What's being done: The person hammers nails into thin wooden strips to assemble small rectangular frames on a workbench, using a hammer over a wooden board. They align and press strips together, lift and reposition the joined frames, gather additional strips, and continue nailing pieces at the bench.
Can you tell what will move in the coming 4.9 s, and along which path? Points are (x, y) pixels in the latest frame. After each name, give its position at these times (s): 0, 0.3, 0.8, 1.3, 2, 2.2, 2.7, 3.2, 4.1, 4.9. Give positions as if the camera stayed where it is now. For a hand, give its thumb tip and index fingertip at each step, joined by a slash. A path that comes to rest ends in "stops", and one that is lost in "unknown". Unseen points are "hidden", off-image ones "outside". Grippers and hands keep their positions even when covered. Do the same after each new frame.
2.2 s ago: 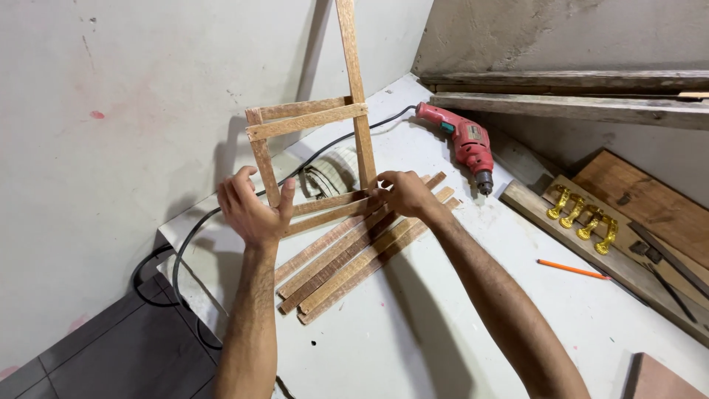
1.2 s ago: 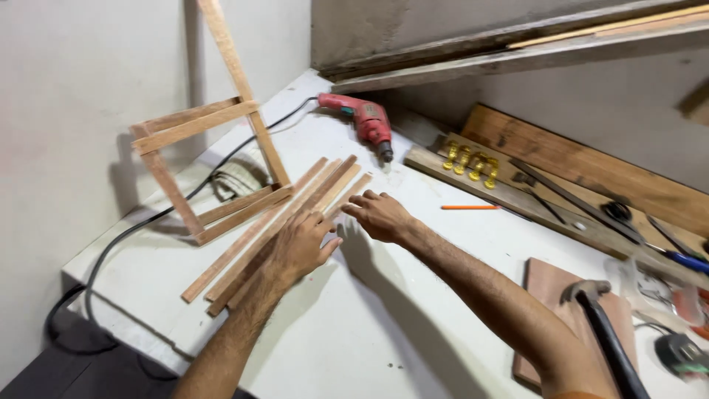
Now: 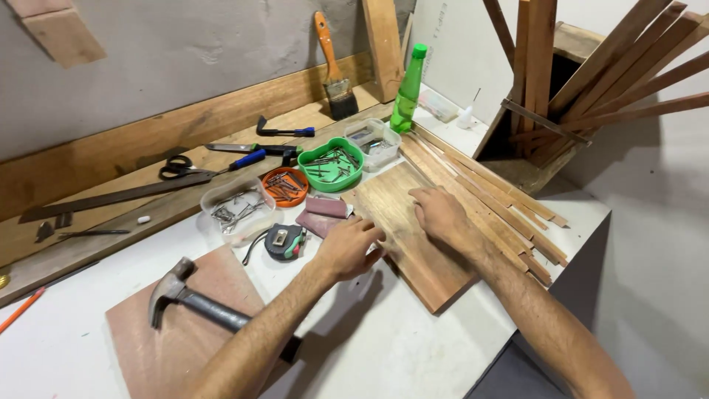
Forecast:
bunch of pale wooden strips: (471, 205) (471, 205) (475, 193) (473, 189) (475, 185) (475, 187) (472, 185) (467, 169) (430, 202) (421, 200)
left hand: (381, 253)/(380, 241) (424, 227)/(420, 214) (437, 204)/(425, 196) (436, 203)/(424, 195) (436, 200)/(425, 194) (436, 200)/(425, 193) (436, 201)/(425, 193) (437, 200)/(426, 194) (428, 188)/(433, 202) (422, 182)/(420, 192)
right hand: (417, 207)/(412, 193) (439, 189)/(448, 177) (449, 185)/(456, 169) (445, 178)/(452, 165) (450, 161)/(458, 162) (447, 168)/(454, 160) (439, 177)/(453, 168) (452, 158)/(455, 165) (444, 170)/(439, 171) (487, 166)/(487, 165)

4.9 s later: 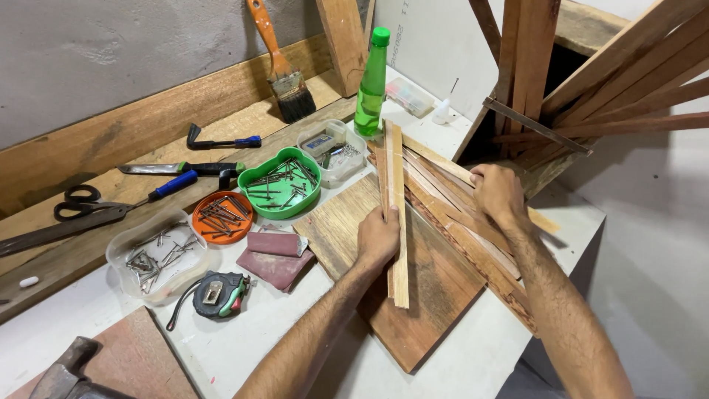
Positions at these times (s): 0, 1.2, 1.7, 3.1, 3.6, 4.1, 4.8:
long pale wooden strip: (476, 183) (468, 189) (464, 196) (459, 205) (458, 199) hidden hidden
right hand: (472, 177)/(472, 175) (456, 202)/(466, 184) (457, 192)/(465, 186) (427, 220)/(445, 173) (441, 215)/(450, 181) (454, 192)/(454, 168) (447, 193)/(456, 200)

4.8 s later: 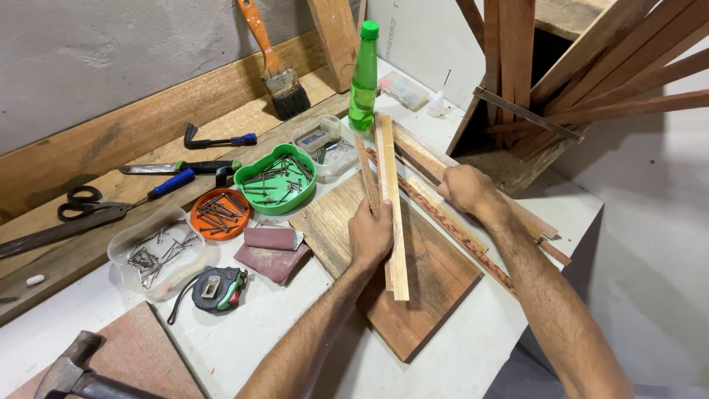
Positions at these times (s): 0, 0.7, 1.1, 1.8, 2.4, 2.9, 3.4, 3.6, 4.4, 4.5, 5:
claw hammer with black handle: (100, 389) (100, 389) (100, 389) (100, 389) (100, 389) (100, 389) (100, 389) outside outside outside outside
reddish plywood boards: (104, 370) (104, 370) (104, 370) (104, 370) (104, 370) (104, 370) (104, 370) (104, 370) (104, 370) (104, 370) (170, 388)
short thin wooden strip: hidden hidden hidden hidden (460, 188) (369, 223) (104, 356) outside outside outside outside
bunch of pale wooden strips: (392, 207) (391, 206) (393, 205) (396, 207) (434, 212) (442, 221) stops
long narrow brown wooden strip: (476, 196) (458, 187) (470, 184) (468, 182) (466, 206) stops
left hand: (388, 201)/(378, 206) (386, 200)/(379, 207) (389, 200)/(379, 206) (393, 201)/(383, 205) (456, 222)/(440, 235) (378, 244)/(382, 246) (101, 386)/(99, 384) outside outside outside outside
right hand: (444, 183)/(452, 191) (442, 193)/(440, 181) (438, 182)/(436, 176) (439, 186)/(442, 185) (443, 149)/(449, 139) (389, 172)/(391, 152) (185, 385)/(186, 336) outside/(146, 374) outside outside outside

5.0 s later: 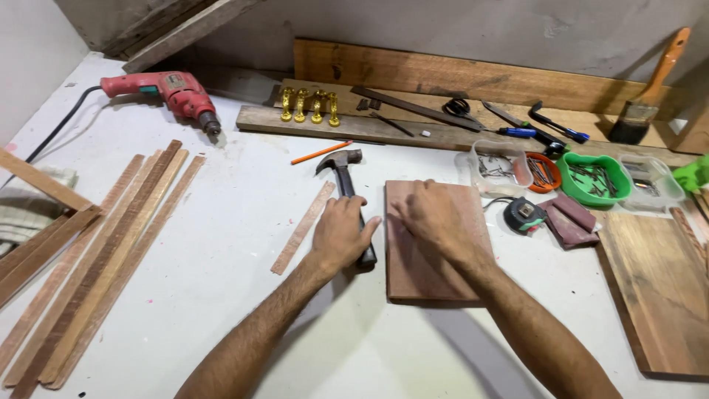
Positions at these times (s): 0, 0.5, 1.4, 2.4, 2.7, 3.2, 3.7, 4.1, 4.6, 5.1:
claw hammer with black handle: (352, 206) (351, 206) (351, 206) (351, 206) (351, 206) (348, 208) (431, 204) (423, 167) (399, 167) (400, 168)
reddish plywood boards: (438, 241) (440, 241) (645, 292) (674, 302) (673, 292) stops
short thin wooden strip: (304, 228) (304, 228) (304, 228) (304, 228) (304, 228) (303, 222) (377, 217) (384, 219) (371, 207) (433, 226)
left hand: (376, 221)/(359, 203) (430, 228)/(398, 190) (668, 269)/(619, 225) (647, 287)/(622, 251) (495, 216)/(486, 207) (316, 221)/(297, 209) (383, 214)/(377, 206) (393, 216)/(387, 214) (384, 210)/(382, 203) (448, 229)/(448, 222)
right hand: (391, 208)/(416, 214) (457, 224)/(475, 213) (667, 265)/(664, 274) (672, 248)/(690, 230) (500, 220)/(501, 199) (335, 202)/(357, 191) (417, 194)/(435, 192) (416, 174)/(422, 167) (391, 176)/(387, 161) (534, 201)/(526, 191)

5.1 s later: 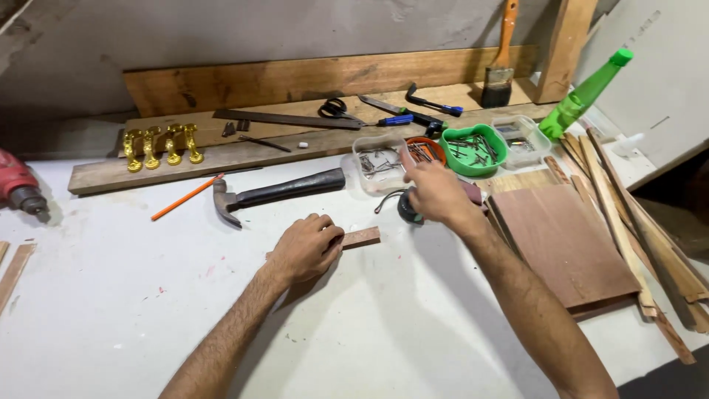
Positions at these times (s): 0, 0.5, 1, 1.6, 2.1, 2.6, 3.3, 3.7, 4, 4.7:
short thin wooden strip: (323, 246) (321, 250) (284, 260) (276, 261) (286, 260) (292, 258) stops
small folded maroon sandpaper: (470, 191) (451, 170) (324, 244) (295, 253) (307, 250) (331, 239) (318, 248) (303, 250) (317, 246) (315, 246)
left hand: (338, 246)/(338, 237) (336, 246)/(332, 240) (274, 266)/(273, 263) (271, 264)/(268, 265) (270, 267)/(269, 268) (269, 270)/(268, 269) (274, 270)/(270, 269) stops
right hand: (415, 191)/(407, 182) (450, 181)/(448, 160) (337, 255)/(325, 239) (313, 262)/(289, 258) (315, 260)/(299, 254) (337, 250)/(324, 243) (324, 261)/(311, 257) (311, 261)/(297, 257) (326, 254)/(310, 252) (327, 254)/(310, 252)

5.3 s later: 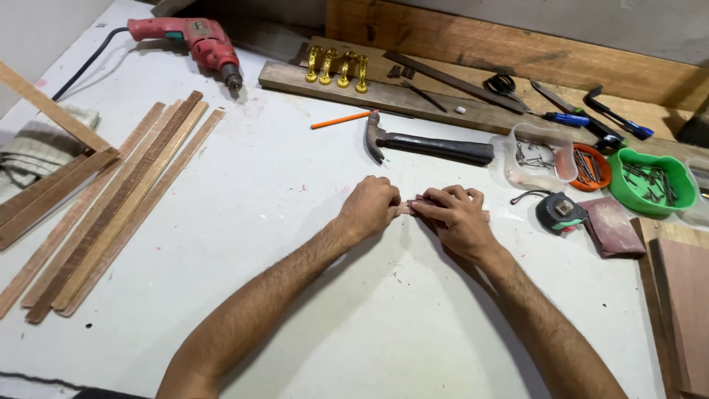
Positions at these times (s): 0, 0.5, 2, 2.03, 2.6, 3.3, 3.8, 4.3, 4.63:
short thin wooden strip: (428, 212) (405, 203) (416, 219) (416, 218) (418, 213) (418, 212) (415, 212) (416, 214) (408, 211)
small folded maroon sandpaper: (418, 206) (424, 201) (378, 192) (378, 191) (379, 187) (378, 187) (377, 188) (376, 191) (398, 205)
left hand: (400, 212)/(395, 207) (375, 201)/(373, 192) (370, 193)/(364, 190) (369, 193)/(363, 190) (371, 193)/(369, 188) (367, 194)/(364, 191) stops
right hand: (425, 217)/(413, 208) (434, 217)/(422, 206) (376, 197)/(374, 187) (376, 198)/(374, 187) (383, 199)/(376, 188) (382, 203)/(376, 191) (380, 201)/(373, 190) (379, 205)/(373, 194) (399, 218)/(394, 207)

